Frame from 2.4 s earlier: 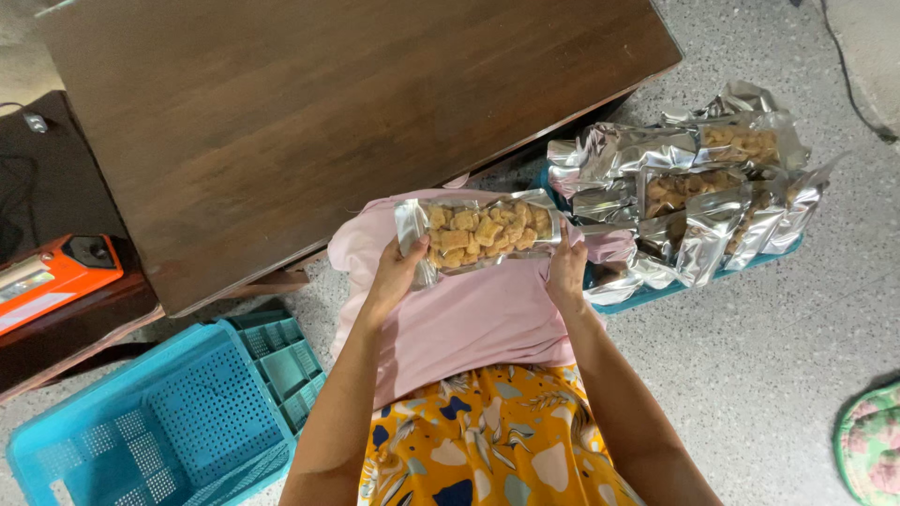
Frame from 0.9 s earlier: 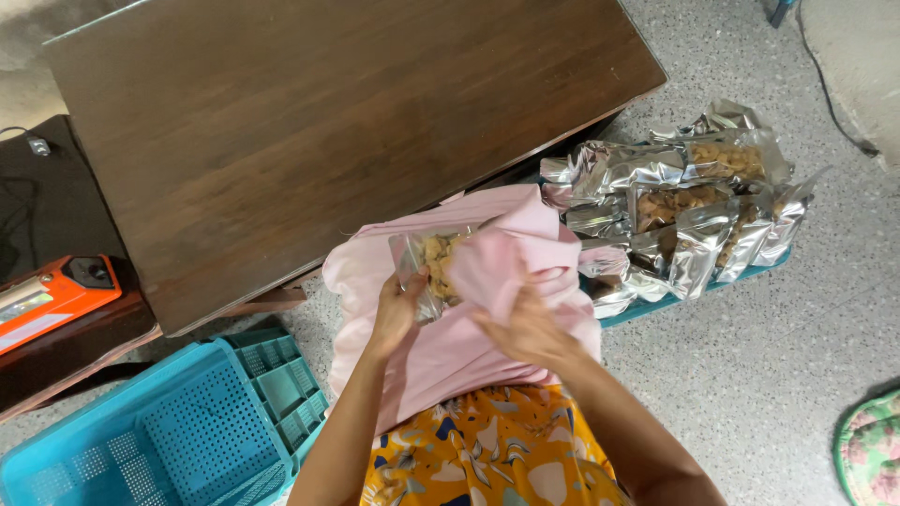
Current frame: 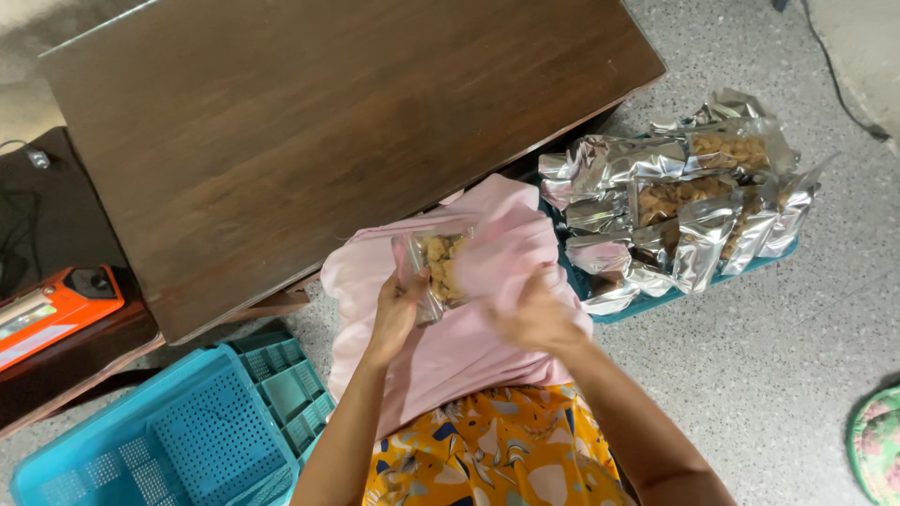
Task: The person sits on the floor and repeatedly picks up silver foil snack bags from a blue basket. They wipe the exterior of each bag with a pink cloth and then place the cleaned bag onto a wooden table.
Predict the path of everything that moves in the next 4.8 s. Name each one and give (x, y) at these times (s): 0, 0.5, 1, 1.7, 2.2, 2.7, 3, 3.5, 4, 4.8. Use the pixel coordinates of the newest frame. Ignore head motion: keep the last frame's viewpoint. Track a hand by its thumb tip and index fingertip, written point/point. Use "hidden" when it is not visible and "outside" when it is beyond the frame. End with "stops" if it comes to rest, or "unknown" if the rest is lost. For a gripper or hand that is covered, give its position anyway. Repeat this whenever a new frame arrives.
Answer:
pink cloth: (464, 312) (469, 331) (472, 288) (455, 295) (474, 315) (492, 334) (491, 338) (519, 313) (490, 335) (485, 329)
silver foil snack bag: (442, 267) (470, 263) (455, 369) (447, 346) (431, 331) (457, 315) (459, 312) (466, 301) (463, 300) (461, 287)
left hand: (421, 273)/(428, 274) (423, 276)/(423, 279) (427, 356)/(437, 348) (424, 342)/(442, 334) (416, 310)/(431, 300) (481, 242)/(484, 236) (471, 253)/(472, 251) (474, 236)/(475, 234) (480, 233)/(480, 232) (473, 223)/(474, 221)
right hand: (475, 290)/(490, 293) (581, 227)/(559, 244) (469, 352)/(457, 331) (450, 294)/(447, 280) (538, 234)/(512, 238) (535, 287)/(532, 288) (520, 278)/(524, 284) (624, 229)/(599, 237) (511, 261)/(535, 267) (524, 276)/(557, 291)

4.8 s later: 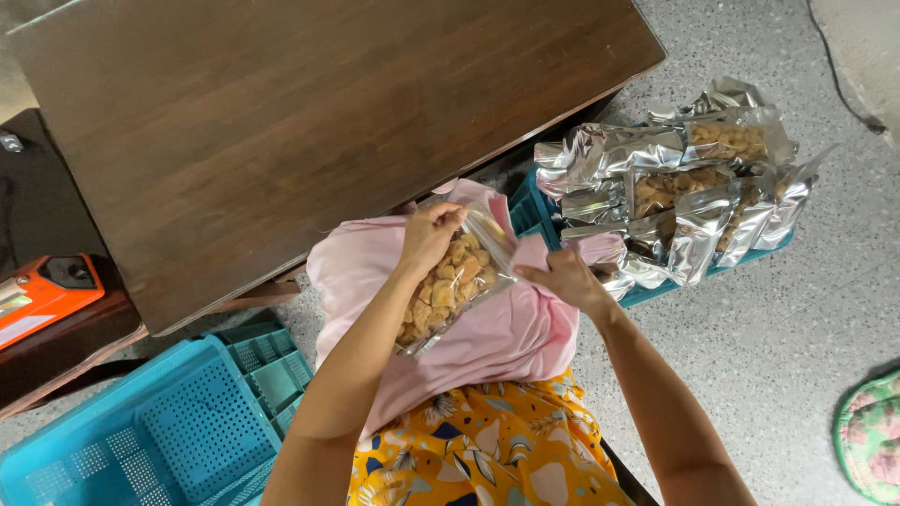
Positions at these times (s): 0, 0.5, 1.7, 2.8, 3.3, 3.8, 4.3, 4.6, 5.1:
pink cloth: (478, 323) (469, 323) (472, 328) (475, 335) (456, 307) (471, 188) (474, 170) (466, 185) (481, 273)
silver foil snack bag: (453, 281) (459, 284) (454, 295) (446, 304) (456, 177) outside outside outside outside
left hand: (465, 216)/(465, 213) (496, 221)/(468, 207) (468, 219)/(469, 214) (479, 252)/(475, 234) (441, 143)/(447, 136) outside outside outside (625, 197)/(632, 185)
right hand: (517, 269)/(551, 285) (538, 248)/(541, 269) (485, 241)/(493, 226) (522, 287)/(533, 271) (543, 157)/(544, 141) (487, 1)/outside (477, 38)/(481, 32) (466, 148)/(460, 143) (577, 298)/(558, 291)

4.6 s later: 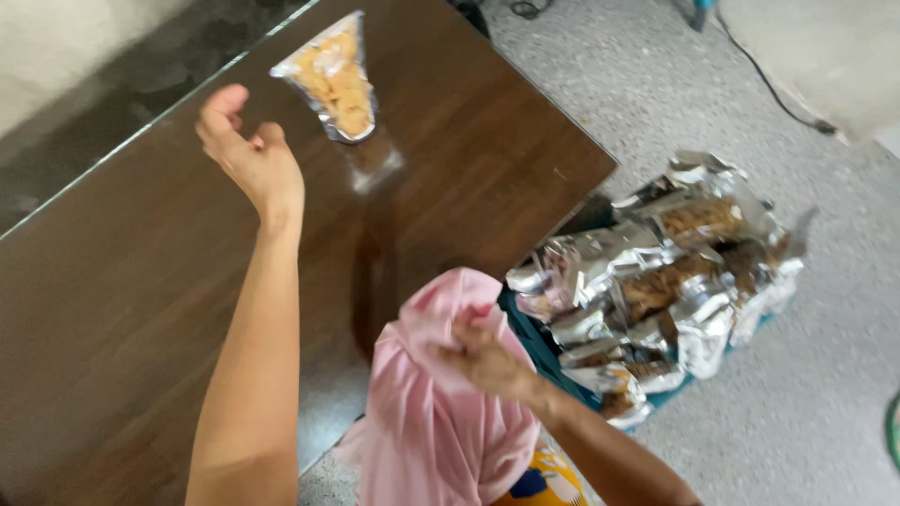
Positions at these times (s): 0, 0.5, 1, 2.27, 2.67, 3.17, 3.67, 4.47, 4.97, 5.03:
pink cloth: (447, 394) (491, 458) (485, 459) outside (476, 499) (422, 472) outside (461, 497) (511, 488) (525, 501)
silver foil snack bag: (706, 327) (706, 327) (691, 335) (469, 474) (459, 503) (477, 492) (505, 495) (461, 467) (450, 478) (454, 483)
left hand: (276, 133)/(256, 94) (622, 335)/(625, 318) (683, 319)/(654, 297) outside/(445, 498) outside outside/(447, 493) outside outside/(374, 482) (412, 392)/(426, 385) (438, 393)/(449, 390)
right hand: (437, 353)/(429, 339) (602, 463)/(577, 449) (614, 458)/(585, 448) outside outside/(511, 493) (518, 415)/(527, 411) outside/(685, 473) (514, 374)/(501, 370) (612, 406)/(583, 420) (632, 398)/(602, 407)

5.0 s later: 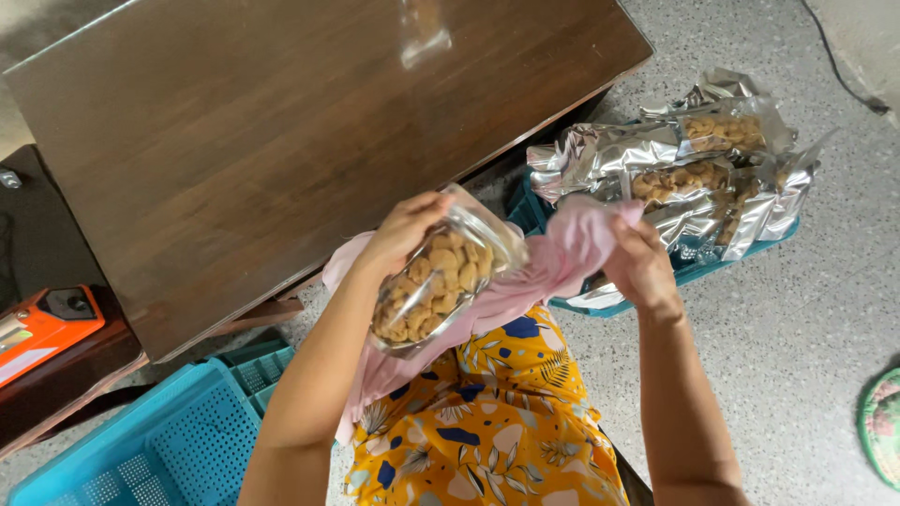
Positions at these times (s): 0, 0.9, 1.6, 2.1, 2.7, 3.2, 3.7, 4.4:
pink cloth: (499, 288) (448, 311) (460, 315) (449, 318) (451, 317) (465, 313) (452, 295) (452, 295)
silver foil snack bag: (442, 277) (458, 269) (469, 271) (470, 276) (471, 271) (456, 285) (437, 49) outside
left hand: (442, 201)/(452, 207) (474, 203)/(473, 203) (516, 219)/(485, 193) (503, 222)/(492, 197) (489, 202)/(487, 201) (493, 229)/(494, 219) (417, 1)/outside outside
right hand: (610, 228)/(583, 240) (510, 243)/(521, 251) (577, 251)/(570, 248) (513, 230)/(519, 217) (527, 257)/(532, 251) (527, 259)/(539, 225) (485, 6)/outside (505, 131)/(509, 148)

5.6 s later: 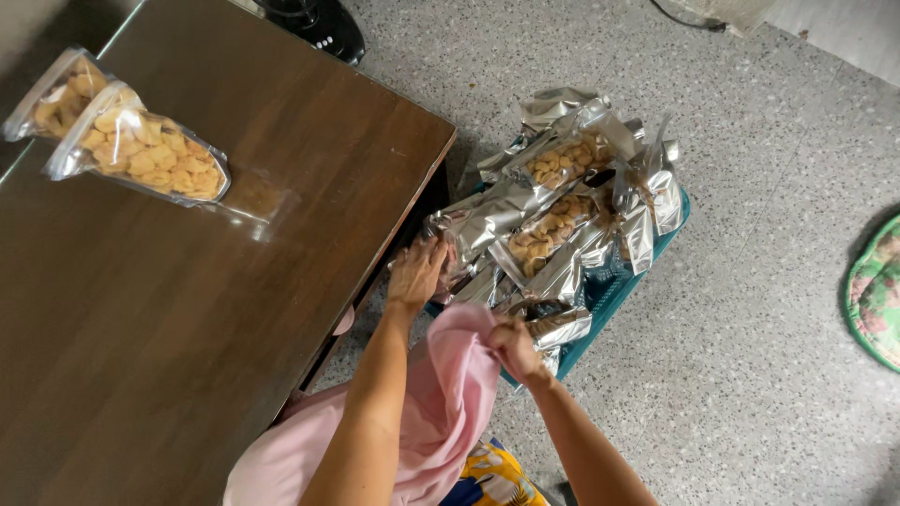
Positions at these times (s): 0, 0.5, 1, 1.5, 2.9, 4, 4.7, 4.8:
pink cloth: (408, 415) (408, 418) (357, 466) (333, 461) (380, 458) (337, 439) (344, 437) (358, 439)
silver foil snack bag: (478, 222) (431, 248) (380, 425) (374, 434) outside (376, 435) stops
left hand: (432, 264)/(441, 241) (364, 240)/(360, 241) (353, 468)/(362, 458) (342, 475)/(349, 458) outside (368, 370)/(369, 362) stops
right hand: (490, 328)/(480, 333) (514, 355)/(512, 345) (421, 477)/(406, 469) (415, 352)/(417, 339) (472, 346)/(459, 326) (432, 403)/(436, 394) (465, 408)/(470, 408) (484, 395)/(484, 401)

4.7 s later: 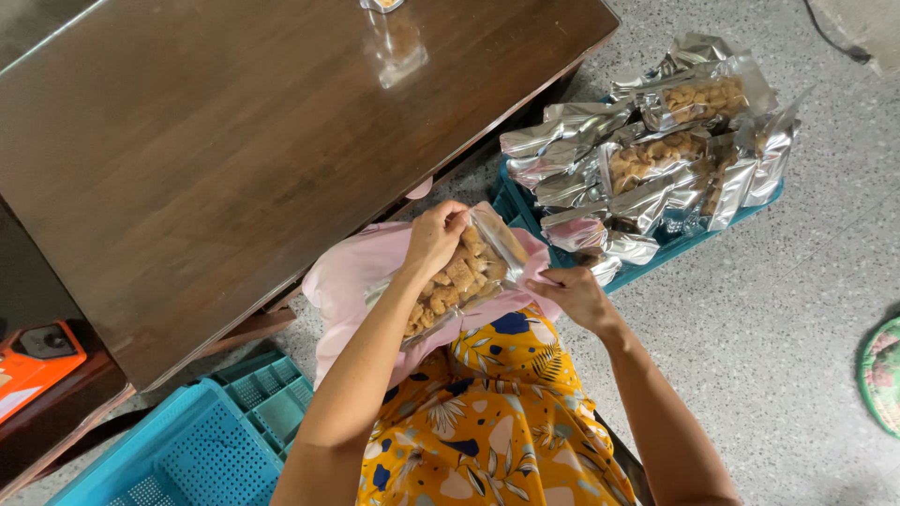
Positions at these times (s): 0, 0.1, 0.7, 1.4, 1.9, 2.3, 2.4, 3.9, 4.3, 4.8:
pink cloth: (401, 288) (415, 292) (452, 293) (398, 294) (392, 296) (413, 301) (412, 296) (470, 261) (467, 258) (517, 278)
silver foil snack bag: (457, 274) (458, 275) (462, 274) (458, 282) (459, 277) (449, 291) (445, 295) outside stops
silver foil snack bag: (652, 160) (652, 160) (652, 160) (652, 160) (652, 160) (652, 160) (652, 160) (652, 160) (635, 166) (526, 174)
left hand: (468, 215)/(467, 209) (476, 215)/(468, 205) (493, 225)/(476, 200) (472, 218)/(474, 213) (475, 214)/(476, 211) (488, 242)/(489, 233) (482, 243)/(482, 234) (583, 154)/(572, 157) (588, 179)/(582, 183) (451, 193)/(457, 185)
right hand: (533, 283)/(534, 289) (557, 275)/(552, 283) (614, 230)/(615, 219) (492, 229)/(495, 222) (510, 261)/(515, 258) (524, 286)/(537, 283) (522, 282)/(533, 278) (572, 212)/(560, 216) (574, 264)/(555, 271) (715, 291)/(677, 265)

